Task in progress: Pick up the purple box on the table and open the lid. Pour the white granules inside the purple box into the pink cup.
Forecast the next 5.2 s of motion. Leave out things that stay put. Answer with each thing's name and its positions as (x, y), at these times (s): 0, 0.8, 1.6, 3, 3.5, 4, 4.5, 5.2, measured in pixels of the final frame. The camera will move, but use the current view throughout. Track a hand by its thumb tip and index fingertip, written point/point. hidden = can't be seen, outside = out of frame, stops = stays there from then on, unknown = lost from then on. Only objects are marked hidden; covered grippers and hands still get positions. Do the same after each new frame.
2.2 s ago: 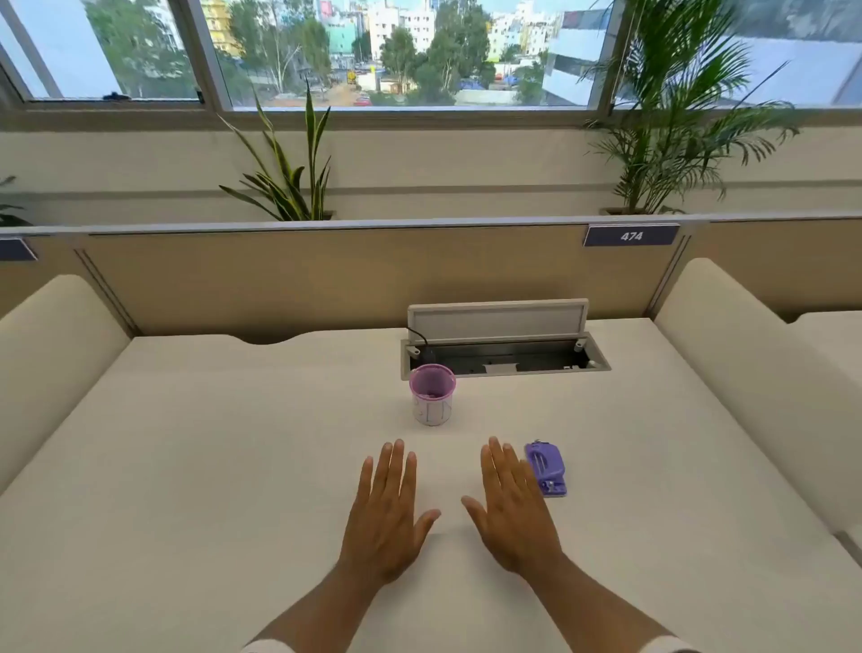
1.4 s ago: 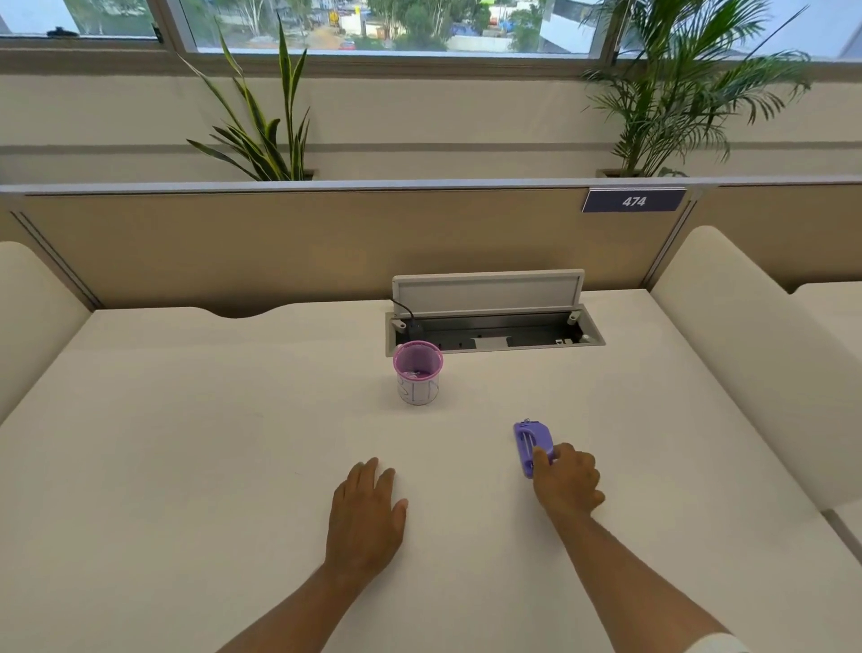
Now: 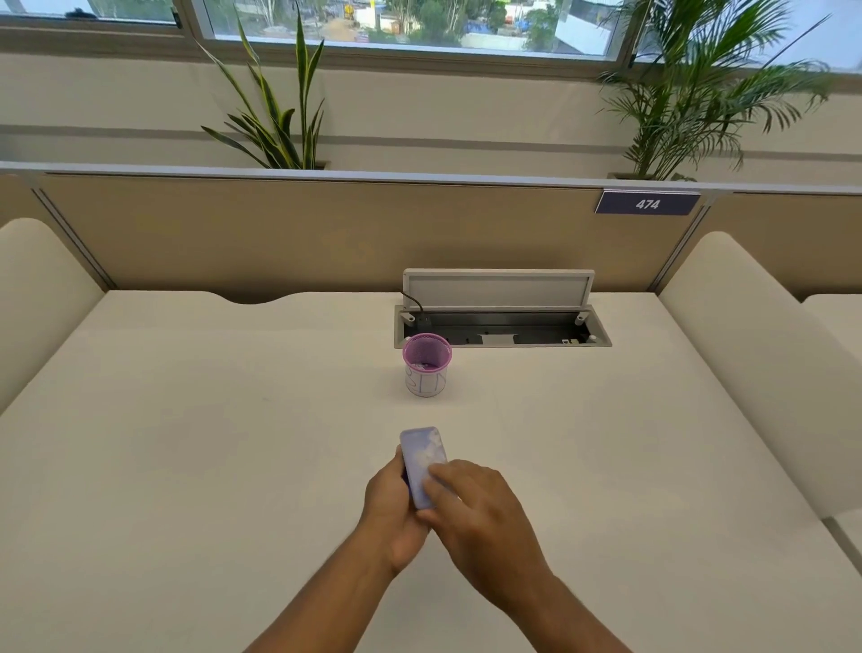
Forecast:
purple hole punch box: (422, 470) (422, 478) (427, 472) (411, 437) (396, 332) (405, 305) (418, 307) (424, 308)
translucent plastic lid: (423, 462) (426, 466) (473, 443) (516, 465) (515, 481) stops
white paper granules: hidden hidden (432, 460) (414, 431) (400, 329) (409, 305) (422, 334) (419, 360)
left hand: (412, 447)/(444, 461) (408, 450)/(448, 461) (415, 448)/(448, 449) (408, 449)/(422, 439) (386, 337)/(398, 332) (400, 298)/(401, 304) (416, 301)/(420, 304) (414, 300)/(413, 297)
right hand: (427, 505)/(433, 487) (441, 488)/(436, 484) (505, 452)/(510, 438) (514, 478)/(519, 477) (465, 363)/(461, 351) (452, 327)/(455, 309) (423, 340)/(429, 315) (420, 373)/(422, 341)

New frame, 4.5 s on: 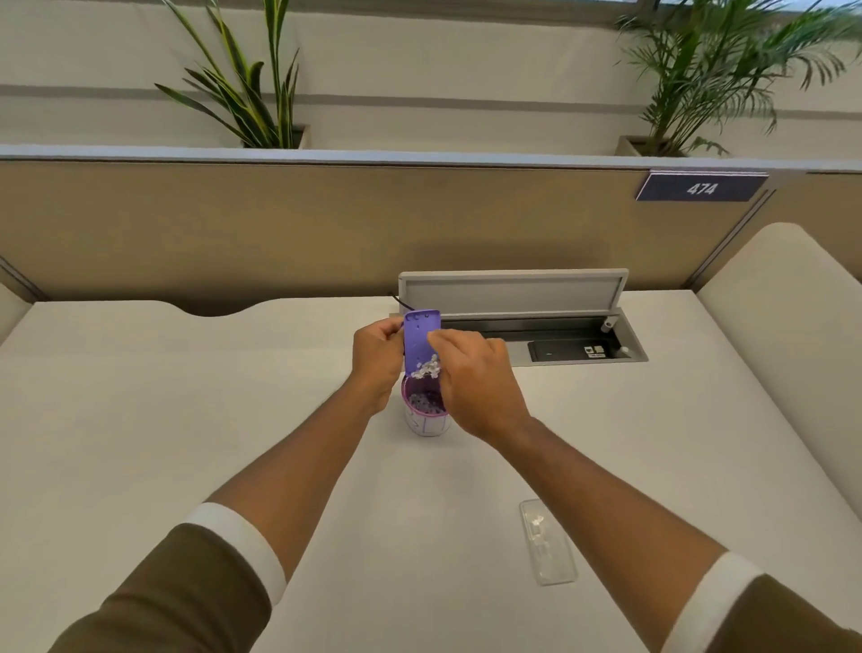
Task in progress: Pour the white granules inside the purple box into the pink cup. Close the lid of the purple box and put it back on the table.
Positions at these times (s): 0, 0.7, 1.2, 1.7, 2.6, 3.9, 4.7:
purple hole punch box: (422, 342) (429, 343) (429, 343) (429, 345) (426, 342) (413, 360) (442, 548)
white paper granules: (427, 369) (425, 403) stops
left hand: (417, 325)/(423, 328) (415, 324)/(413, 318) (416, 323)/(416, 314) (415, 325)/(414, 315) (412, 323)/(410, 314) (397, 355)/(418, 343) (431, 544)/(454, 537)
right hand: (429, 380)/(435, 346) (425, 419)/(426, 378) (431, 411)/(432, 380) (420, 411)/(426, 380) (423, 416)/(436, 395) (526, 420)/(524, 415) (548, 556)/(584, 547)

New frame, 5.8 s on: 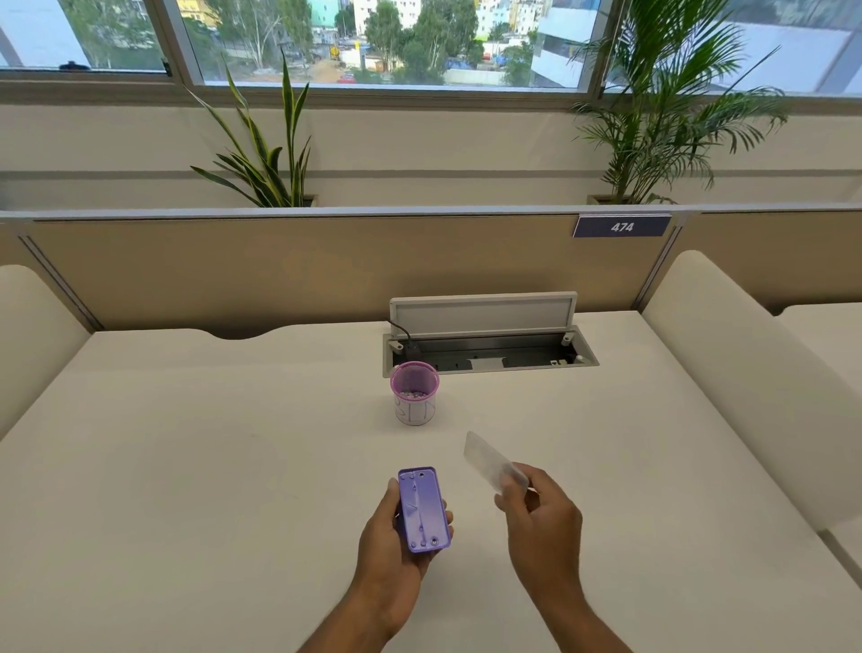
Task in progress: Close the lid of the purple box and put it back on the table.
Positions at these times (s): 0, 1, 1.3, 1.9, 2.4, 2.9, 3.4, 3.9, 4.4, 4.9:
purple hole punch box: (423, 509) (423, 508) (422, 504) (420, 496) (419, 499) (417, 494) (421, 486) (429, 501) (440, 513) (437, 499)
translucent plastic lid: (494, 463) (427, 485) (427, 483) (424, 485) (418, 497) (416, 492) (420, 485) (426, 500) (439, 513) (434, 497)
left hand: (395, 486)/(428, 490) (404, 485)/(434, 479) (405, 480)/(439, 480) (403, 470)/(434, 460) (394, 469)/(420, 457) (392, 465)/(420, 453) (394, 475)/(432, 471) (411, 482)/(443, 478) (423, 481)/(463, 485) (421, 484)/(451, 476)
right hand: (511, 479)/(499, 474) (438, 518)/(443, 486) (437, 522)/(438, 490) (425, 551)/(419, 504) (451, 513)/(447, 540) (444, 508)/(438, 529) (417, 517)/(435, 498) (433, 481)/(466, 469) (426, 451)/(427, 461) (413, 478)/(424, 454)

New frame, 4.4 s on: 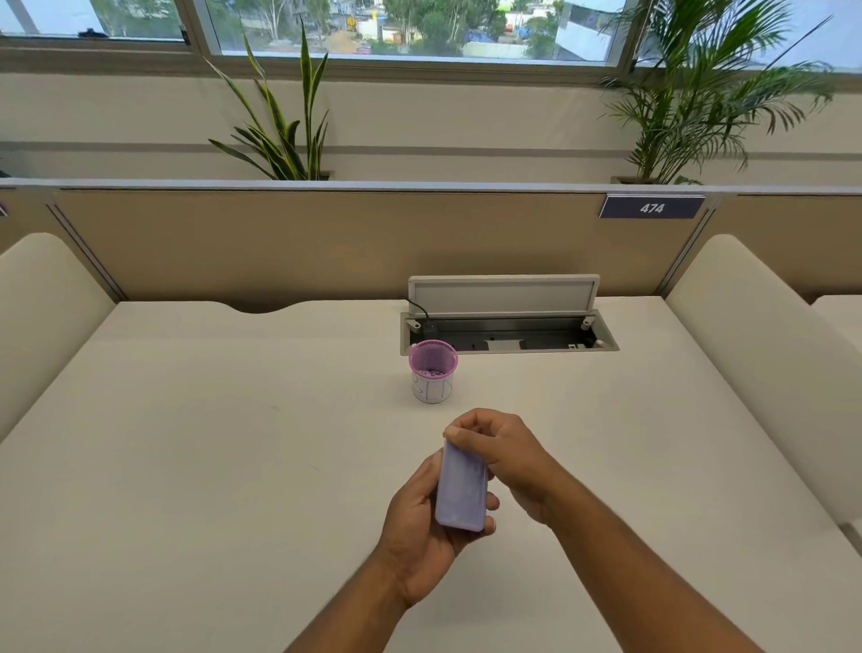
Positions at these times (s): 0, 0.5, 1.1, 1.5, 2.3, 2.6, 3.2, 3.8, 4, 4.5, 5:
purple hole punch box: (461, 487) (457, 473) (456, 463) (453, 463) (445, 458) (442, 458) (461, 442) (484, 418) (521, 417) (551, 445) (550, 447)
translucent plastic lid: (462, 486) (457, 471) (456, 460) (453, 460) (445, 455) (445, 452) hidden hidden hidden hidden hidden
left hand: (444, 456)/(483, 461) (441, 458)/(471, 452) (436, 449)/(468, 438) (438, 448)/(471, 436) (433, 447)/(456, 434) (427, 450)/(457, 446) (432, 435)/(466, 433) (468, 421)/(479, 415) (452, 429)/(441, 413) (406, 448)/(386, 415) (402, 458)/(386, 424)
right hand: (448, 427)/(448, 436) (435, 452)/(445, 430) (432, 465)/(451, 421) (460, 432)/(452, 430) (464, 448)/(458, 431) (450, 461)/(460, 443) (472, 455)/(470, 441) (484, 446)/(494, 448) (526, 428)/(529, 442) (565, 443)/(563, 444) (563, 446)/(560, 447)

